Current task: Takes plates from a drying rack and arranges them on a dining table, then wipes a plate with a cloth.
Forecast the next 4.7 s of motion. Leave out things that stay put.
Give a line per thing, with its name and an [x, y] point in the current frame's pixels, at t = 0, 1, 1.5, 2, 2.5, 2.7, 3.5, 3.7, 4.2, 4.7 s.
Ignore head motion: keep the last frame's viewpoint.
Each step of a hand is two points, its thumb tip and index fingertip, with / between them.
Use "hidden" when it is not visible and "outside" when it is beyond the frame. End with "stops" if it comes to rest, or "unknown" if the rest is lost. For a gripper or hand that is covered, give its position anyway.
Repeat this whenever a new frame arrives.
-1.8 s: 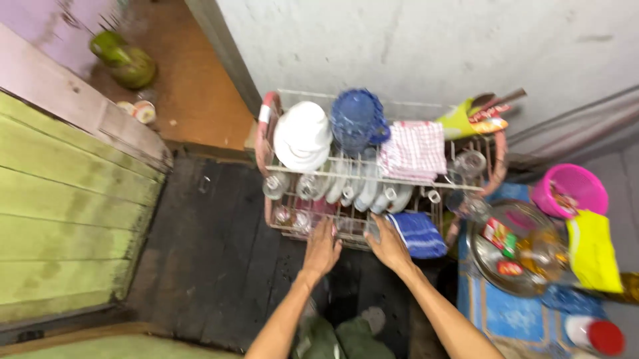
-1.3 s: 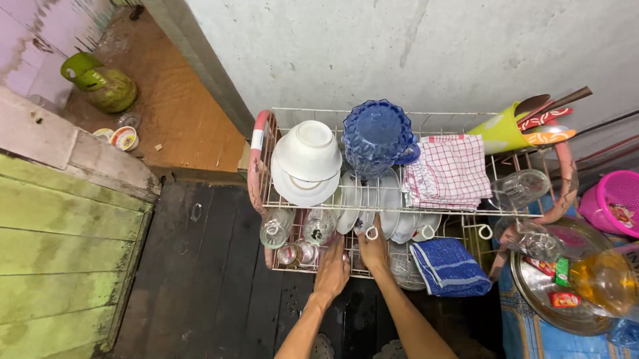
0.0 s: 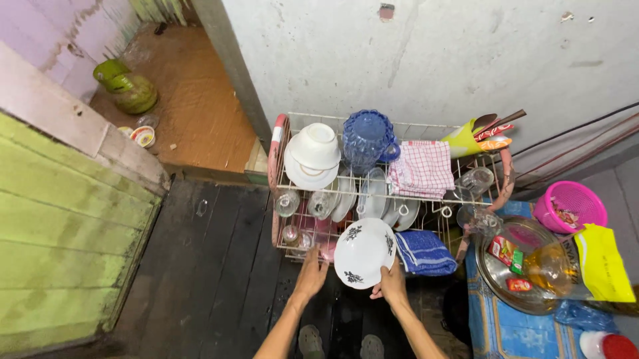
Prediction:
white plate with black flowers: [364, 253] [167, 251] [115, 171] [110, 38] outside outside outside outside outside outside
left hand: [327, 260]/[316, 244] [132, 269]/[123, 255] [92, 191]/[84, 178] [89, 52]/[80, 36] outside outside outside outside outside outside
right hand: [383, 267]/[387, 254] [202, 227]/[203, 212] [146, 152]/[152, 142] [132, 27]/[145, 16] outside outside outside outside outside outside/[340, 2]

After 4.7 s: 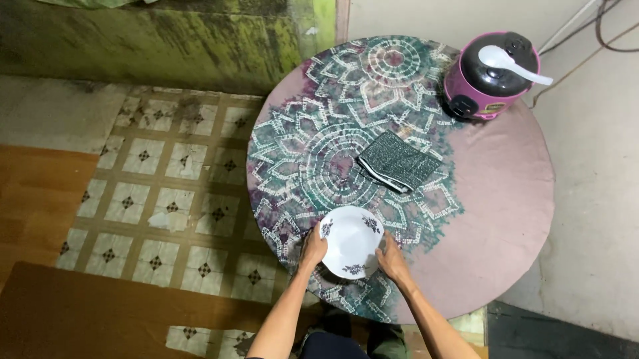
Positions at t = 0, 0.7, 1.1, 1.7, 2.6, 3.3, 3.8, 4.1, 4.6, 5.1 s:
left hand: [324, 237]/[317, 221] [326, 232]/[316, 212] [357, 228]/[358, 225] outside outside outside outside outside outside outside
right hand: [376, 249]/[388, 229] [373, 250]/[388, 231] [425, 258]/[431, 241] outside outside outside outside outside outside outside/[638, 154]

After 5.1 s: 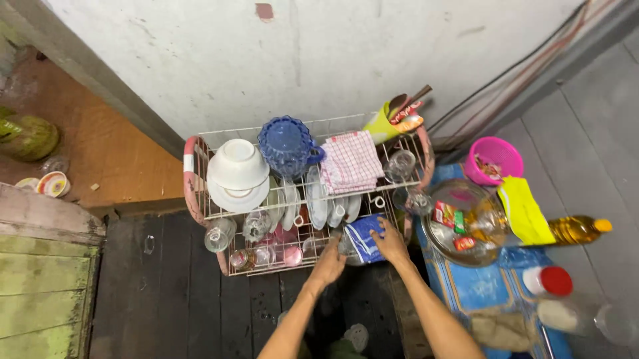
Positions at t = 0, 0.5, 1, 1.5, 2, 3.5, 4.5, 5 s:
white plate with red flowers: [352, 206] [353, 212] [371, 224] [304, 271] [57, 279] outside [222, 7] [240, 36]
left hand: [344, 255]/[339, 233] [353, 244]/[347, 229] [352, 252]/[339, 241] [269, 281]/[261, 267] outside outside [220, 1]/[233, 3] [234, 20]/[252, 18]
right hand: [371, 231]/[379, 217] [358, 208]/[366, 203] [387, 230]/[392, 211] [338, 251]/[333, 246] [104, 243]/[108, 237] outside [228, 8]/[245, 16] [242, 50]/[260, 60]

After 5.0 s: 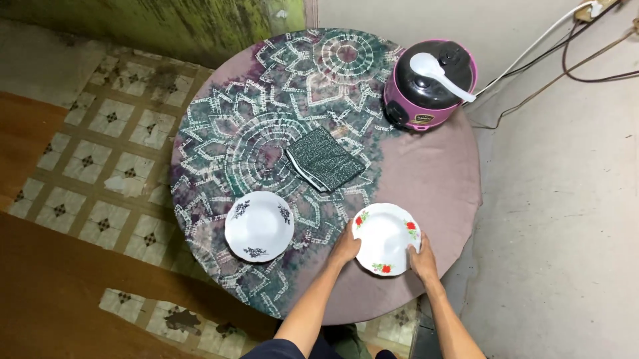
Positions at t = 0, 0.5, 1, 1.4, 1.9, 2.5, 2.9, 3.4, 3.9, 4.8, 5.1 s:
left hand: [356, 237]/[348, 216] [358, 231]/[360, 205] [442, 316]/[466, 293] outside outside outside outside outside outside [583, 267]/[565, 277] [563, 265]/[546, 273]
right hand: [408, 244]/[421, 229] [411, 246]/[444, 231] outside outside outside outside outside outside outside [560, 252]/[543, 234] [552, 259]/[527, 238]

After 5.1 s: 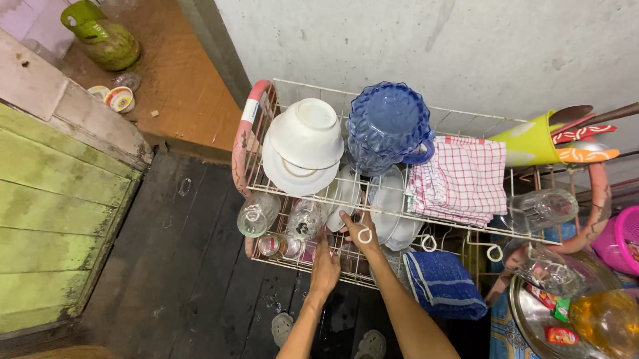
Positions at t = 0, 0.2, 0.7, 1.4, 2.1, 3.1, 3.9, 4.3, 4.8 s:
white plate with pink flowers: [344, 199] [346, 203] [366, 277] [25, 318] outside outside outside outside outside
left hand: [335, 256]/[322, 233] [330, 256]/[318, 232] [321, 285]/[303, 267] outside outside outside outside outside outside
right hand: [341, 215]/[366, 195] [348, 217]/[358, 209] [397, 280]/[404, 262] [100, 248]/[105, 224] [46, 61]/[56, 47] outside outside outside outside

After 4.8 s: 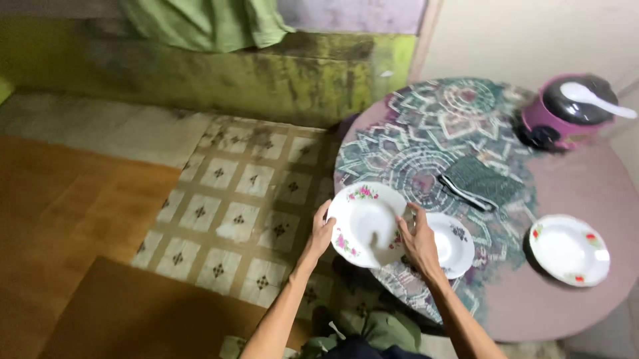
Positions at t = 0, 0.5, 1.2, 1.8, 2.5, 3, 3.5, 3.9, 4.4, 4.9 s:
white plate with black flowers: [443, 245] [443, 245] [443, 245] [443, 245] [443, 245] [443, 245] [443, 245] [425, 241] [498, 260] [498, 260]
white plate with red flowers: [569, 250] [569, 250] [569, 250] [569, 250] [569, 250] [564, 244] [586, 249] stops
white plate with pink flowers: [370, 224] [384, 172] [383, 180] [382, 171] [382, 171] [382, 171] [382, 171] [382, 171] [382, 171] [387, 174]
left hand: [334, 217]/[331, 201] [361, 165]/[357, 149] [363, 180]/[359, 165] [384, 194]/[390, 176] [484, 240]/[485, 220] [511, 246]/[508, 230] [461, 239]/[454, 221] [396, 242]/[384, 228] [422, 245]/[408, 233] [360, 181]/[351, 168]
right hand: [397, 217]/[410, 203] [408, 175]/[422, 169] [399, 189]/[414, 184] [443, 249]/[465, 249] [541, 287]/[570, 292] [567, 278]/[584, 273] [547, 268]/[557, 257] [436, 266]/[446, 251] [502, 260]/[514, 248] [404, 194]/[417, 185]

